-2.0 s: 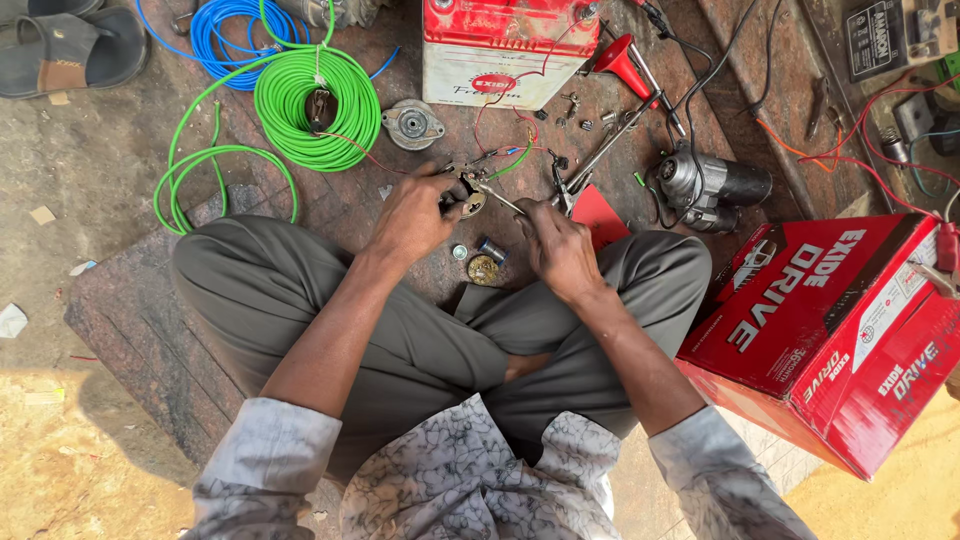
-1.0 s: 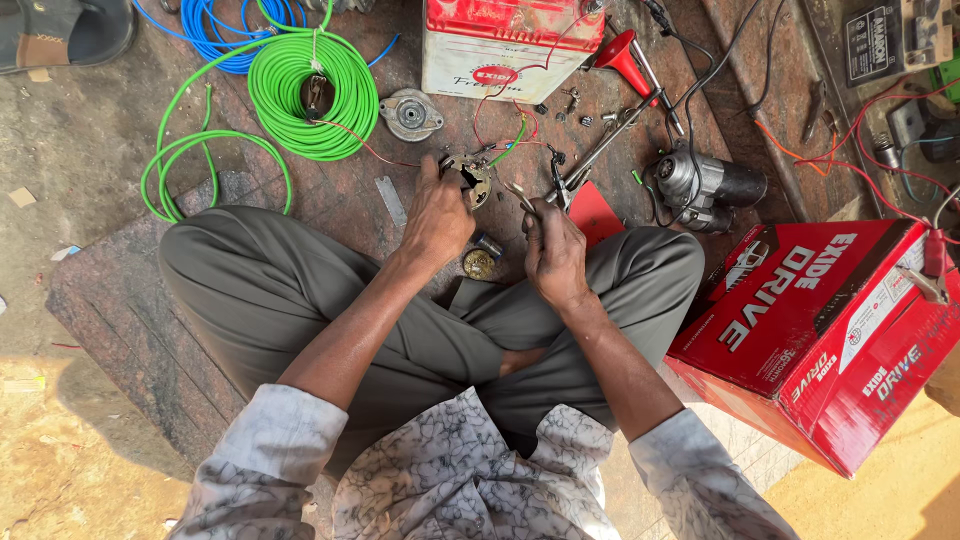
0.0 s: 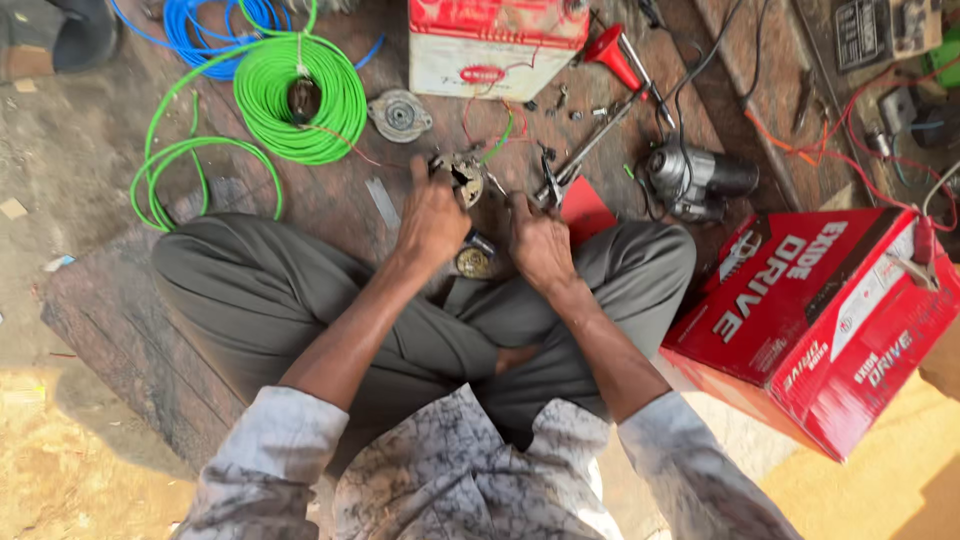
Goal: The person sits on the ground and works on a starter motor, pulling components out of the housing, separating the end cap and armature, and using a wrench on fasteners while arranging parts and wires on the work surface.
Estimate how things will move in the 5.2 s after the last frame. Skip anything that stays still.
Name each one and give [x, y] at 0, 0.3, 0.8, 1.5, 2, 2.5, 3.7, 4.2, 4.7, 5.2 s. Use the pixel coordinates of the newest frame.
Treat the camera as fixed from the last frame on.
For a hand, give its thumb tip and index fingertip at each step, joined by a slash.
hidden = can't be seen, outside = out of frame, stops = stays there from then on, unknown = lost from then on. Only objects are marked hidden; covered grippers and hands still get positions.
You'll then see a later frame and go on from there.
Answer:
small silver open-ended wrench: [501, 191] [494, 164] [487, 162] [497, 152] [491, 207] [491, 200] [491, 177] [476, 140] stops
left hand: [453, 206]/[448, 188] [459, 197]/[450, 173] [461, 196]/[452, 179] [466, 207]/[450, 172] [459, 217]/[448, 145] [462, 217]/[446, 143] [440, 181]/[442, 147] [445, 178]/[434, 153] [453, 184]/[441, 157] [451, 192]/[442, 162]
right hand: [519, 211]/[515, 204] [474, 186]/[485, 174] [470, 176]/[480, 178] [473, 166]/[480, 166] [500, 231]/[502, 216] [509, 227]/[507, 206] [508, 199]/[507, 188] [466, 182]/[475, 145] [463, 190]/[475, 155] [463, 196]/[469, 167]

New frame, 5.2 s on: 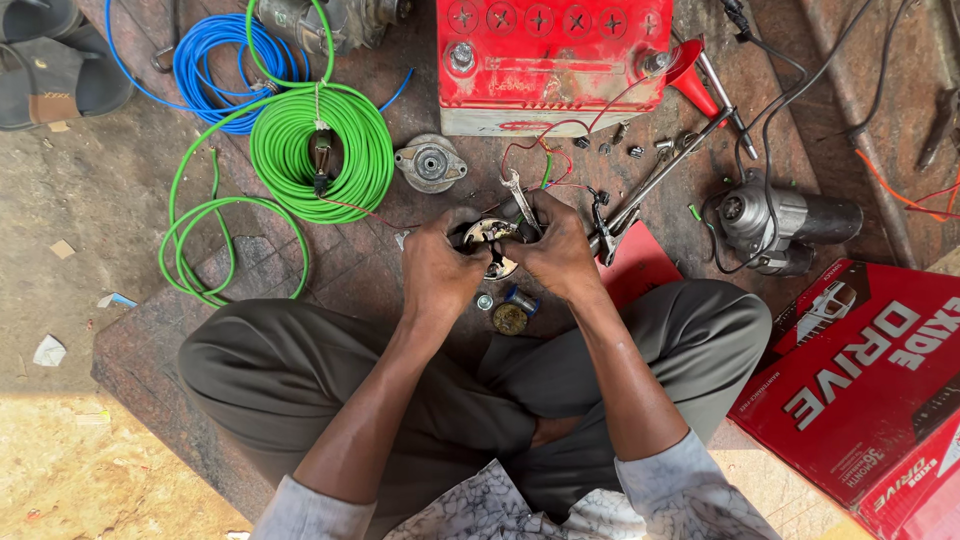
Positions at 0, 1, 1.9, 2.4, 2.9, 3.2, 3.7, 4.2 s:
cylindrical starter motor housing with brush plate and green lead: [490, 245] [491, 247] [493, 242] [502, 247] [510, 284] [537, 346] [531, 320] [498, 250]
small silver open-ended wrench: [522, 201] [525, 202] [548, 211] [584, 224] [571, 240] stops
left hand: [485, 251]/[475, 217] [485, 248]/[476, 218] [504, 213]/[492, 192] [532, 266]/[494, 225] [497, 304]/[478, 264] [520, 378]/[514, 331] [545, 356]/[547, 319] [522, 276]/[517, 252]
right hand: [499, 250]/[507, 214] [499, 249]/[515, 203] [510, 204]/[507, 207] [558, 224]/[598, 200] [505, 320]/[531, 226] [500, 378]/[536, 264] [508, 350]/[550, 251] [551, 235]/[529, 228]

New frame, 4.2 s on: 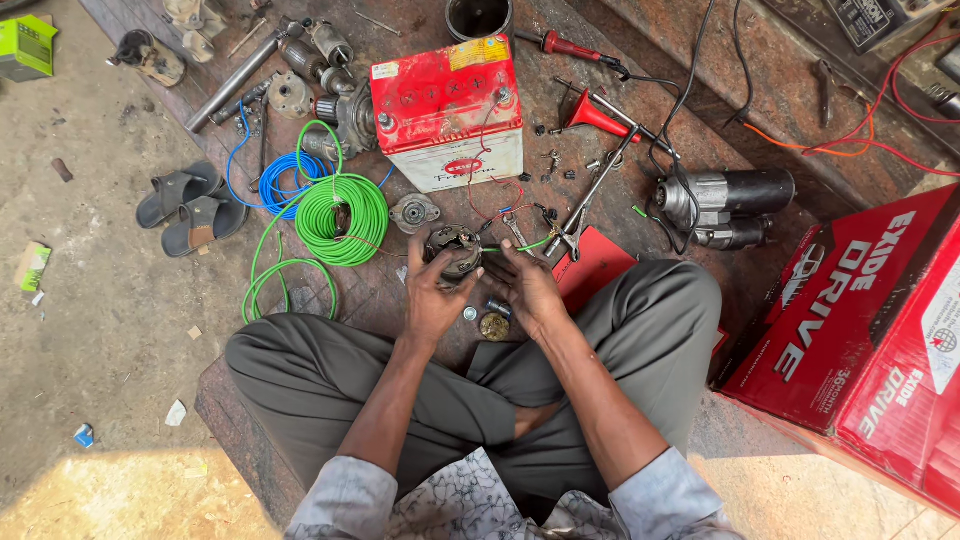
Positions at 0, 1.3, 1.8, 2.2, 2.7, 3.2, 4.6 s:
left hand: [480, 273]/[467, 251] [403, 229]/[381, 204] [402, 214]/[383, 207] [400, 216]/[383, 204] [454, 236]/[442, 216] [436, 263]/[432, 238] [436, 252]/[432, 229]
right hand: [508, 245]/[498, 247] [537, 238]/[527, 235] unknown

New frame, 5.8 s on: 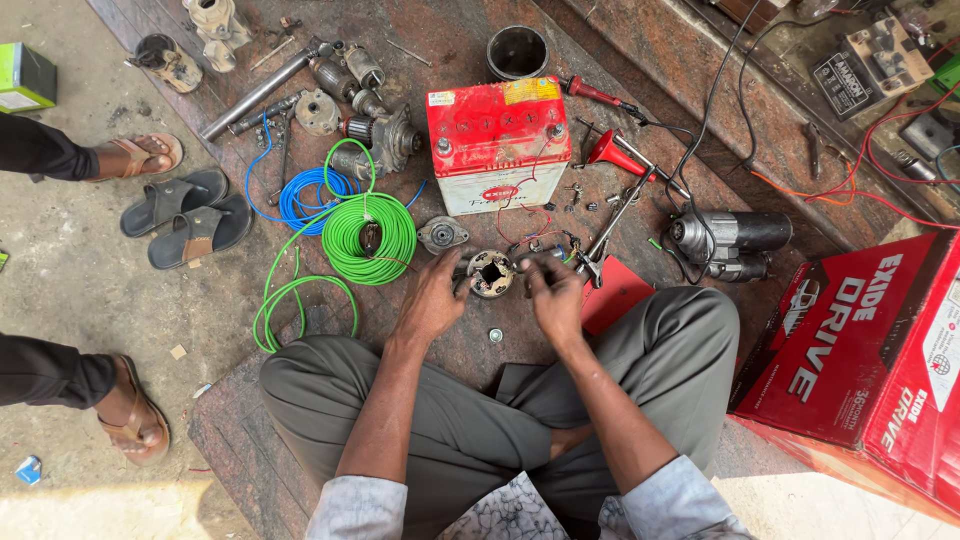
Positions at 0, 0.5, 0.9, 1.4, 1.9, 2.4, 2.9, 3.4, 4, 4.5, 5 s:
left hand: [472, 284]/[464, 246] [502, 303]/[486, 253] [498, 307]/[486, 265] [490, 279]/[480, 251] [487, 274]/[486, 256] [484, 275]/[484, 258] [488, 282]/[483, 264] [490, 282]/[483, 263] [488, 286]/[473, 270] [486, 286]/[479, 270] [514, 311]/[468, 256]
right hand: [523, 264]/[521, 258] [511, 289]/[510, 250] [500, 279]/[514, 257] [500, 282]/[512, 258] [502, 277]/[511, 261] [500, 279]/[511, 260] [501, 286]/[506, 265] [503, 286]/[509, 265] [499, 293]/[507, 271] [499, 292]/[507, 273] [590, 253]/[605, 235]

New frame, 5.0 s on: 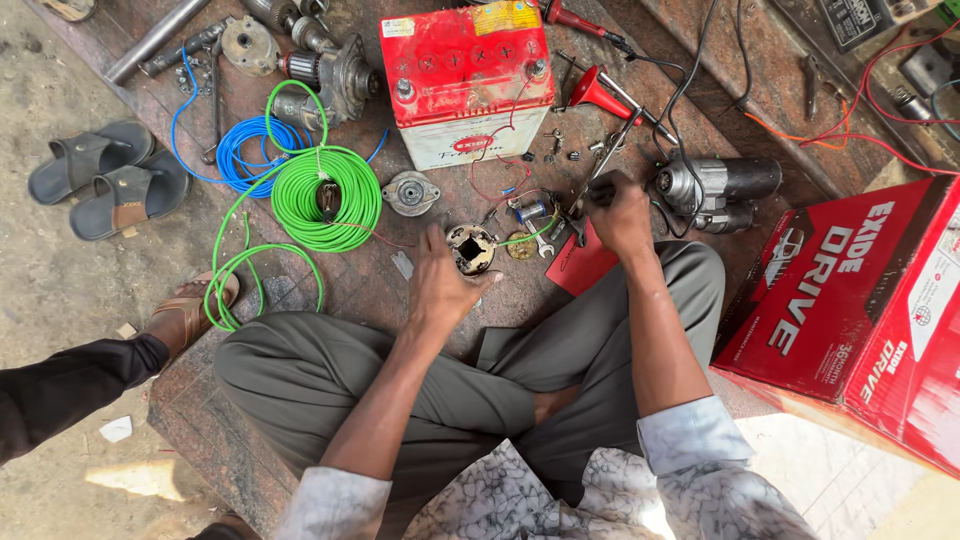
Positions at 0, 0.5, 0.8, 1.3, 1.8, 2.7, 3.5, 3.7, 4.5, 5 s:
cylindrical starter motor housing with brush plate and green lead: [470, 249] [473, 241] [473, 242] [472, 240] [471, 241] [464, 247] [452, 233] [458, 231] stops
left hand: [493, 273]/[441, 216] [484, 264]/[469, 225] [483, 259]/[473, 227] [457, 246]/[451, 218] [440, 250]/[426, 207] [471, 266]/[453, 223] [479, 266]/[459, 228] [482, 261]/[459, 224] [448, 258]/[420, 196] [431, 240]/[432, 197]
right hand: [571, 207]/[587, 186] [561, 219]/[558, 204] [537, 223]/[542, 214] [547, 201]/[563, 203] [586, 245]/[600, 218] [552, 207]/[550, 200] [569, 248]/[595, 203] [568, 252]/[589, 204] [520, 231]/[532, 204] [492, 256]/[485, 208]

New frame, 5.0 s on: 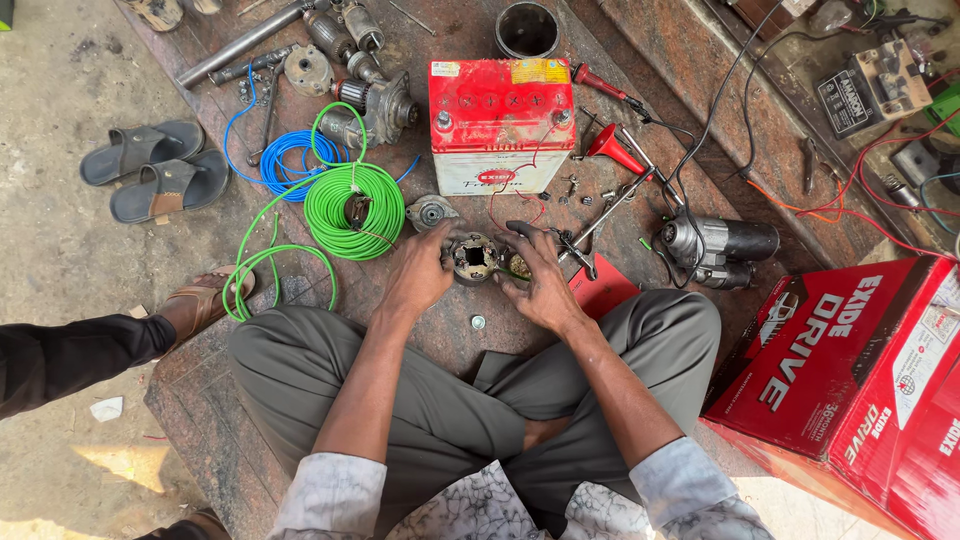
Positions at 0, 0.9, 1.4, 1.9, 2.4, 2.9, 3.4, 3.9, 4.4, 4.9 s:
cylindrical starter motor housing with brush plate and green lead: [474, 258] [475, 256] [475, 257] [489, 288] [493, 276] stops
small black motor component: hidden hidden hidden hidden [599, 180] [501, 253] [505, 248] [503, 254] [508, 251] [552, 246]
left hand: [445, 262]/[451, 222] [455, 262]/[469, 250] [483, 285]/[461, 229] [492, 316]/[478, 257] [500, 305]/[480, 245] [487, 258]/[490, 249] [492, 261]/[488, 236] [491, 259]/[482, 234] [487, 256]/[474, 230] [461, 243]/[454, 227]
right hand: [500, 284]/[500, 237] [487, 246]/[478, 236] [545, 196]/[546, 178] [576, 161]/[576, 152] [575, 175]/[580, 169] [503, 270]/[506, 256] [516, 256]/[520, 244] [514, 260]/[513, 247] [527, 254]/[520, 244] [560, 251]/[559, 238]

